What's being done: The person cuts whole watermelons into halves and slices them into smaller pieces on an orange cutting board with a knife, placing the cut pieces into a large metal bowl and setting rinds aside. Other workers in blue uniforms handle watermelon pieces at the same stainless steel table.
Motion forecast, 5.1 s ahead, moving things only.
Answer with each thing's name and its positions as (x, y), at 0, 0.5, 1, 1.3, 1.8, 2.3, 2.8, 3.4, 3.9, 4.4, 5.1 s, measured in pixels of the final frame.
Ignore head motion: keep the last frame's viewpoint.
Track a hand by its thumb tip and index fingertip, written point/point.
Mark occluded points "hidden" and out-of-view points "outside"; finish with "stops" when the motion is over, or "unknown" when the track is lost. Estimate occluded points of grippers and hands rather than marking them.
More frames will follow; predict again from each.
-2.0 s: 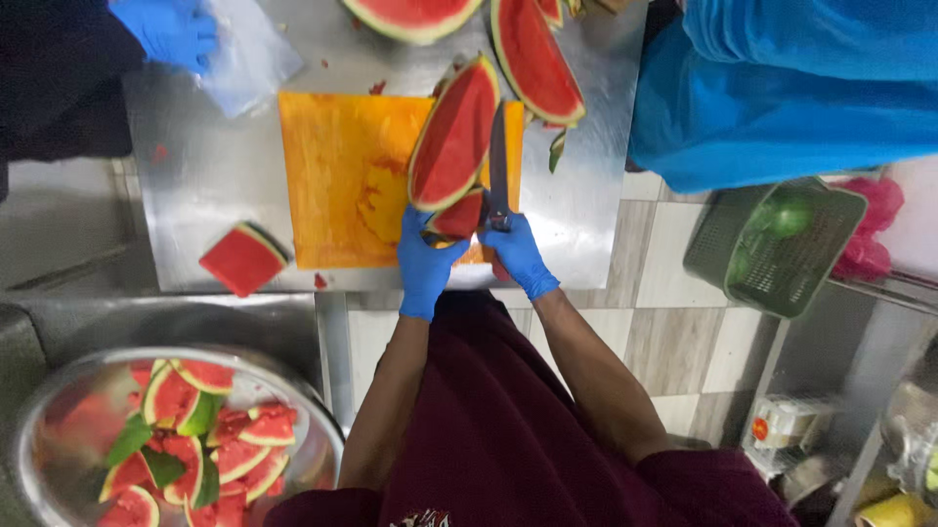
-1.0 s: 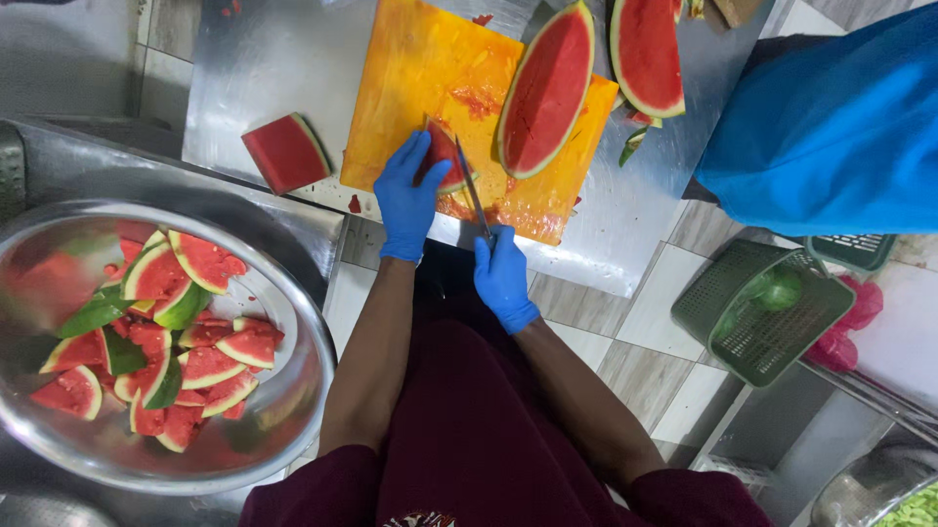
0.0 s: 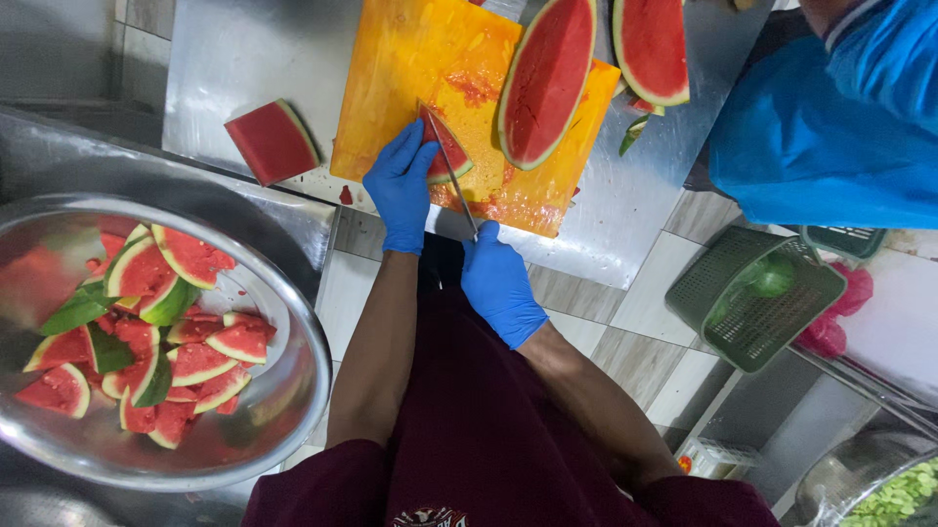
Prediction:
red-handled knife: (456, 181) (445, 157) (442, 161) (440, 158) (444, 172) (441, 154) (484, 213) (593, 167) stops
small triangular watermelon piece: (443, 149) (443, 151) (446, 157) (440, 150) (438, 136) (431, 111) (422, 111) (422, 97) (393, 159) (349, 248) outside
left hand: (433, 147)/(416, 122) (435, 153)/(419, 130) (436, 167)/(420, 145) (439, 181)/(413, 147) (433, 160)/(402, 130) (428, 127)/(402, 106) (396, 123)/(377, 100) (432, 122)/(392, 88) (406, 177)/(377, 158) (405, 289)/(285, 228) outside/(223, 415)
right hand: (468, 242)/(484, 236) (456, 223)/(474, 218) (447, 212)/(466, 212) (438, 211)/(458, 204) (444, 203)/(463, 180) (454, 193)/(463, 176) (511, 243)/(524, 231) (520, 205)/(542, 178) (405, 207)/(408, 122) (388, 295)/(334, 186) outside/(304, 478)

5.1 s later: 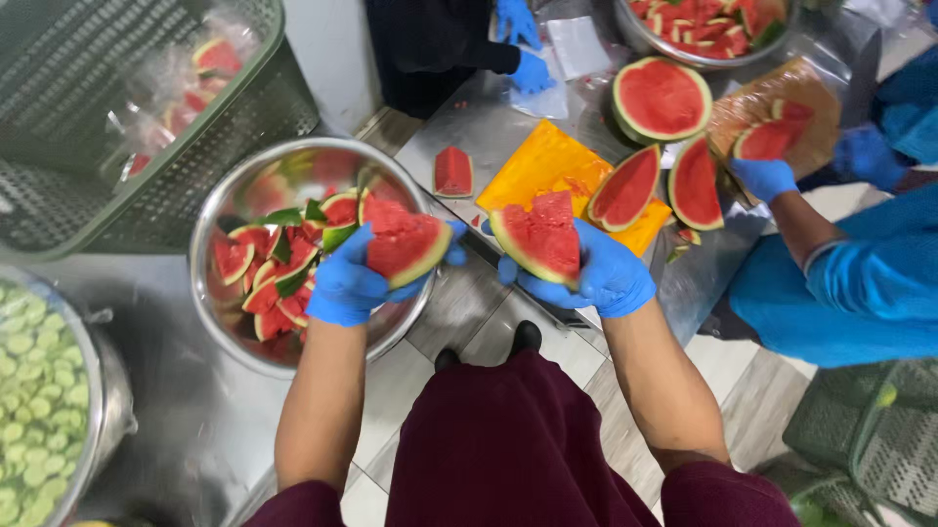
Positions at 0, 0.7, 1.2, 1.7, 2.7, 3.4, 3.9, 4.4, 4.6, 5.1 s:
red-handled knife: (651, 280) (651, 280) (651, 280) (651, 280) (658, 268) (646, 300) (618, 285) (553, 230) (548, 231) (549, 248)
small triangular watermelon piece: (403, 244) (528, 222) (344, 276) (261, 218) hidden hidden hidden hidden hidden hidden
squarish watermelon chunk: (453, 171) (453, 171) (453, 171) (453, 171) (453, 171) (453, 171) (459, 175) (521, 197) (522, 199) (525, 207)
left hand: (382, 289)/(436, 231) (516, 265)/(499, 196) (367, 277)/(352, 268) (276, 229)/(250, 211) (507, 253)/(493, 224) (489, 239)/(447, 232) (464, 211)/(421, 184) (516, 245)/(492, 200) (520, 254)/(497, 204) (524, 260)/(504, 220)
right hand: (585, 301)/(498, 231) (586, 211)/(533, 182) (395, 247)/(373, 250) (448, 313)/(434, 314) (629, 285)/(654, 292) (633, 335)/(650, 341) (609, 324)/(615, 310) (560, 277)/(568, 266) (555, 277)/(564, 268) (561, 292)/(570, 282)

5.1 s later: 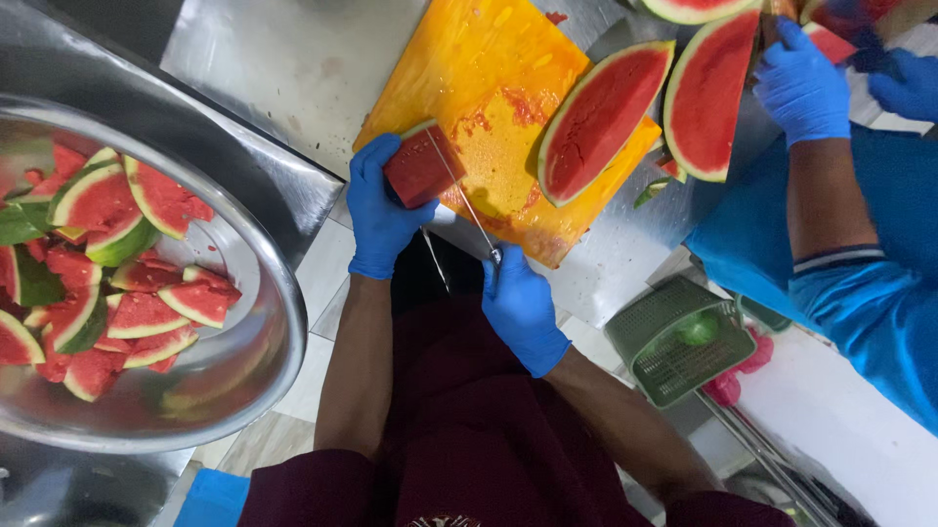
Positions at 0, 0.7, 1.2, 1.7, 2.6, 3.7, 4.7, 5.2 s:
red-handled knife: (467, 205) (464, 195) (446, 151) (461, 185) (453, 184) (457, 198) (450, 189) (430, 145)
squarish watermelon chunk: (424, 165) (423, 161) (424, 153) (416, 150) stops
left hand: (435, 196)/(397, 144) (439, 195)/(402, 142) (438, 186)/(392, 133) (434, 177)/(393, 121) stops
right hand: (483, 260)/(495, 247) (485, 248)/(494, 238) (471, 209)/(489, 206) (486, 226)/(499, 216) (481, 233)/(494, 228) (480, 239)/(494, 233) (477, 234)/(491, 231) (465, 207)/(485, 205)

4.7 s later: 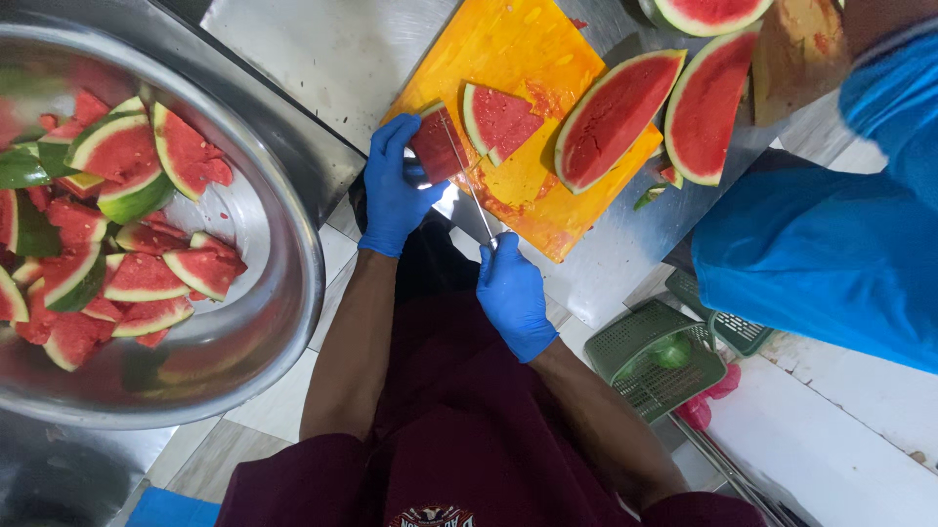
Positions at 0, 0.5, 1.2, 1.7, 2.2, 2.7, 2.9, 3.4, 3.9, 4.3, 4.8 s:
red-handled knife: (472, 187) (451, 152) (494, 165) (476, 181) (469, 173) (466, 153) (486, 163) (479, 180) (478, 179) (474, 177) (468, 171)
right hand: (480, 244)/(494, 242) (467, 218)/(486, 218) (493, 233)/(505, 225) (485, 244)/(499, 241) (470, 224)/(487, 217) (467, 207)/(483, 200) (481, 215)/(494, 210) (485, 240)/(500, 239) (484, 240)/(499, 238) (479, 234)/(495, 231) (469, 218)/(483, 216)

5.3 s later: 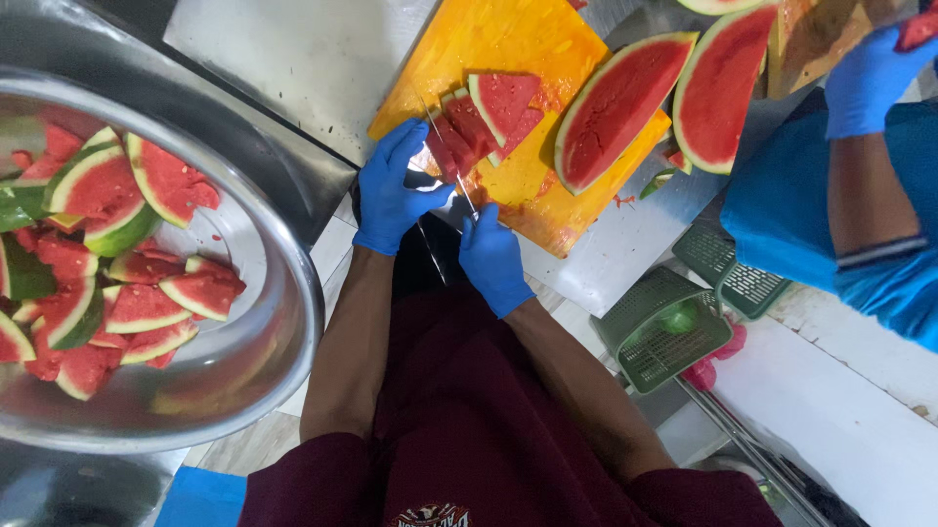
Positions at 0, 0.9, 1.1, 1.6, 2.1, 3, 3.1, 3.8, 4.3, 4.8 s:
red-handled knife: (454, 168) (621, 244) (638, 207) (613, 222) stops
squarish watermelon chunk: (450, 146) (449, 124) (445, 123) (448, 117) (452, 111) (494, 120) (548, 137) outside outside hidden
left hand: (451, 182)/(426, 126) (451, 169)/(412, 106) (476, 167)/(408, 106) (453, 142)/(386, 86) (483, 133)/(415, 96) (480, 158)/(472, 65) (519, 150)/(549, 64) (493, 80)/outside (364, 162)/(352, 129) (402, 154)/(384, 108)
right hand: (461, 213)/(476, 211) (581, 261)/(597, 256) (565, 248)/(596, 235) (482, 177)/(493, 151) (481, 102)/(433, 59) (504, 162)/(506, 83) (534, 161)/(562, 75) outside outside outside

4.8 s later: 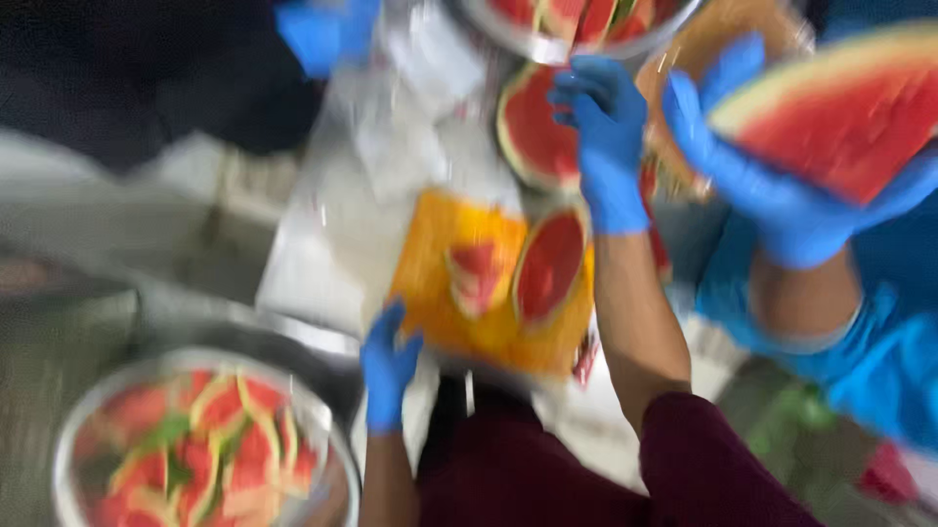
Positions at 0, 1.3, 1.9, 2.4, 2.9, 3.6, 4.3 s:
red-handled knife: (586, 351) (586, 351) (586, 351) (586, 351) (586, 351) (601, 302) (512, 310)
long watermelon wedge: (550, 265) (550, 265) (550, 265) (550, 265) (550, 265) (474, 325) (471, 319)
pair of triangular watermelon slices: (475, 275) (478, 254) (541, 299) outside hidden hidden hidden
left hand: (419, 327)/(401, 299) (487, 277)/(460, 236) (524, 326)/(507, 253) (451, 305)/(431, 288) (526, 346)/(476, 306) (434, 307)/(409, 282) (408, 295)/(426, 288)
right hand: (566, 102)/(561, 88) (523, 362)/(539, 336) (588, 231)/(545, 211) outside unknown

